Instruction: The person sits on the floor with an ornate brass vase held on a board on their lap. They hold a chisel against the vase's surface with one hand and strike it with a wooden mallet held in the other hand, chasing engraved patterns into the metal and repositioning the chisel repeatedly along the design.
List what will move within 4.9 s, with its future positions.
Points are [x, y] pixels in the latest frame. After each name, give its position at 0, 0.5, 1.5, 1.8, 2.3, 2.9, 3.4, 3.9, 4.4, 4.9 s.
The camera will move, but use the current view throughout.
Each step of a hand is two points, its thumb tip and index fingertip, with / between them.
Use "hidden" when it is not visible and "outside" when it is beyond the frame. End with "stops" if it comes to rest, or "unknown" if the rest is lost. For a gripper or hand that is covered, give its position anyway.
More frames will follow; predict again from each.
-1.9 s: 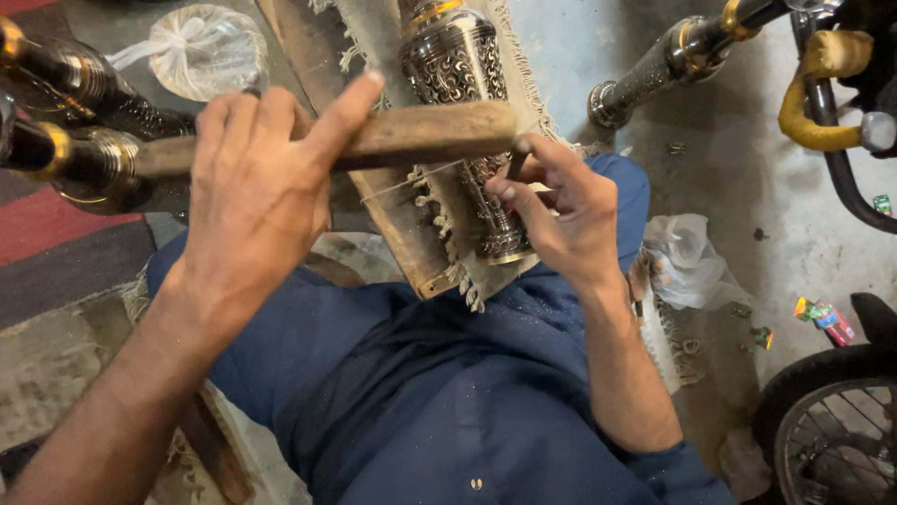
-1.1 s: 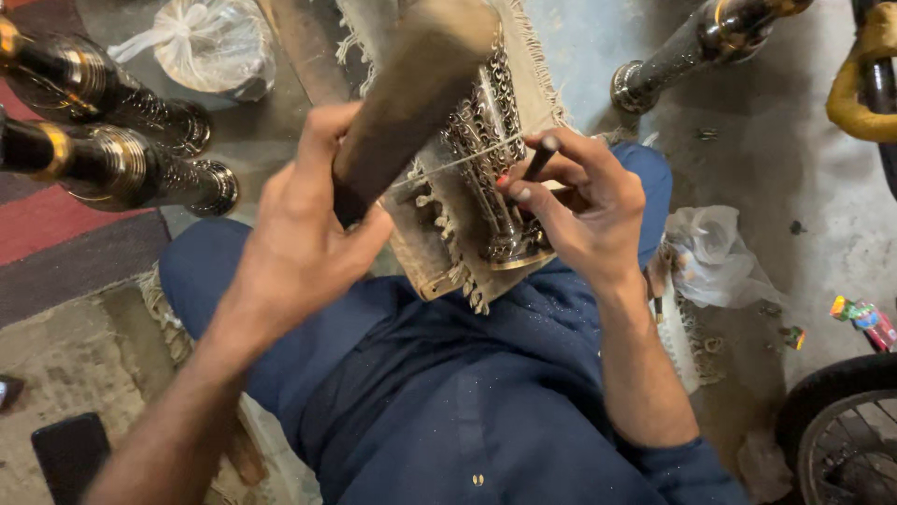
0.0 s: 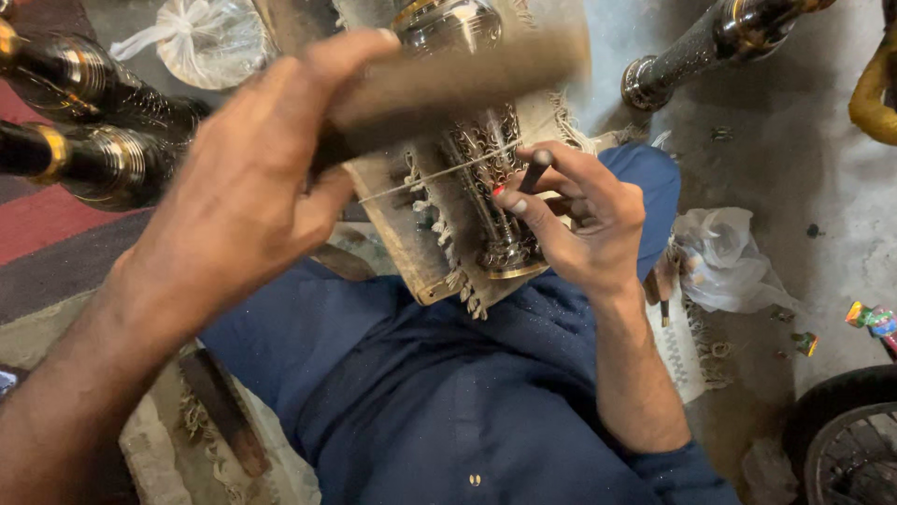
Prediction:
wooden stick mallet: [385, 107] [330, 114] [376, 97] [432, 85] [348, 95] [350, 81] [390, 68] [316, 104] [335, 202] [316, 234]
small dark metal chisel: [530, 177] [531, 178] [538, 171] [534, 171] [532, 175] [525, 179] [530, 166] [551, 142] [630, 140] [693, 135]
ornate engraved brass vase: [476, 135] [476, 135] [476, 135] [476, 135] [476, 135] [476, 135] [476, 135] [476, 135] [476, 135] [463, 80]
left hand: [341, 164]/[373, 43] [328, 134]/[386, 33] [361, 188]/[336, 94] [373, 151]/[439, 24] [343, 148]/[418, 15] [335, 125]/[420, 17] [342, 122]/outside [296, 146]/[362, 50] [359, 231]/[328, 157] [578, 244]/[592, 231]
right hand: [513, 195]/[536, 146] [518, 199]/[535, 143] [520, 192]/[541, 136] [516, 194]/[536, 141] [517, 195]/[531, 141] [516, 196]/[524, 145] [516, 189]/[532, 134] [536, 160]/[548, 117] [625, 145]/[647, 99] [682, 138]/[715, 100]

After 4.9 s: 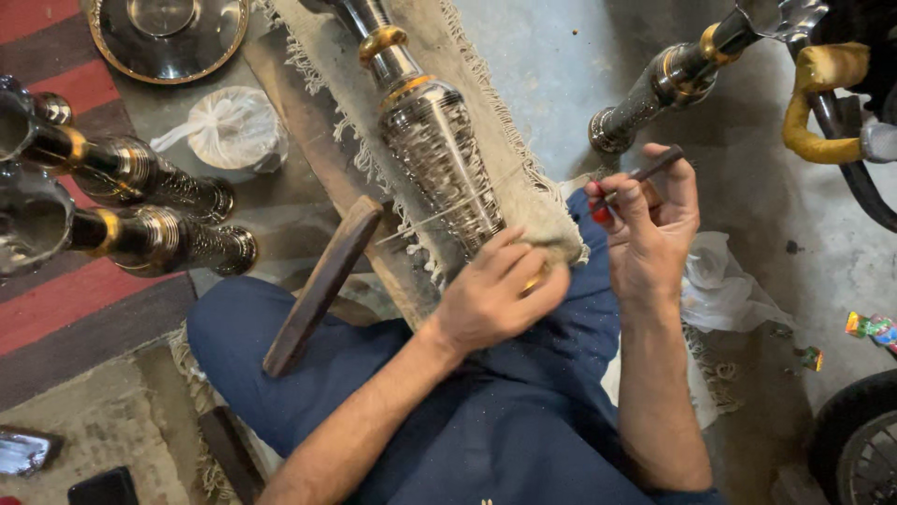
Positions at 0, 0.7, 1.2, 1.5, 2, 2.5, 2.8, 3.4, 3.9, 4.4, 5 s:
wooden stick mallet: [322, 286] [338, 264] [361, 244] [334, 241] [353, 222] [312, 225] [351, 195] [321, 206] [387, 198] [341, 209] [336, 202]
small dark metal chisel: [636, 177] [496, 216] [499, 220] [500, 223] [499, 219] [499, 220] [499, 222] [503, 220] [512, 214] [505, 223] [502, 228]
left hand: [552, 277]/[561, 264] [350, 297]/[331, 267] [347, 280]/[349, 208] [342, 257]/[348, 179] [322, 238]/[349, 176] [317, 232]/[338, 168] [313, 224]/[345, 163] [319, 204]/[363, 148] [392, 256]/[351, 177] [341, 216]/[385, 141] [333, 210]/[367, 144]
right hand: [627, 180]/[649, 148] [496, 234]/[490, 191] [496, 233]/[501, 193] [492, 230]/[500, 198] [491, 231]/[500, 193] [491, 231]/[496, 193] [491, 233]/[498, 195] [499, 228]/[503, 204] [505, 231]/[517, 189] [495, 235]/[506, 196] [493, 239]/[502, 202]

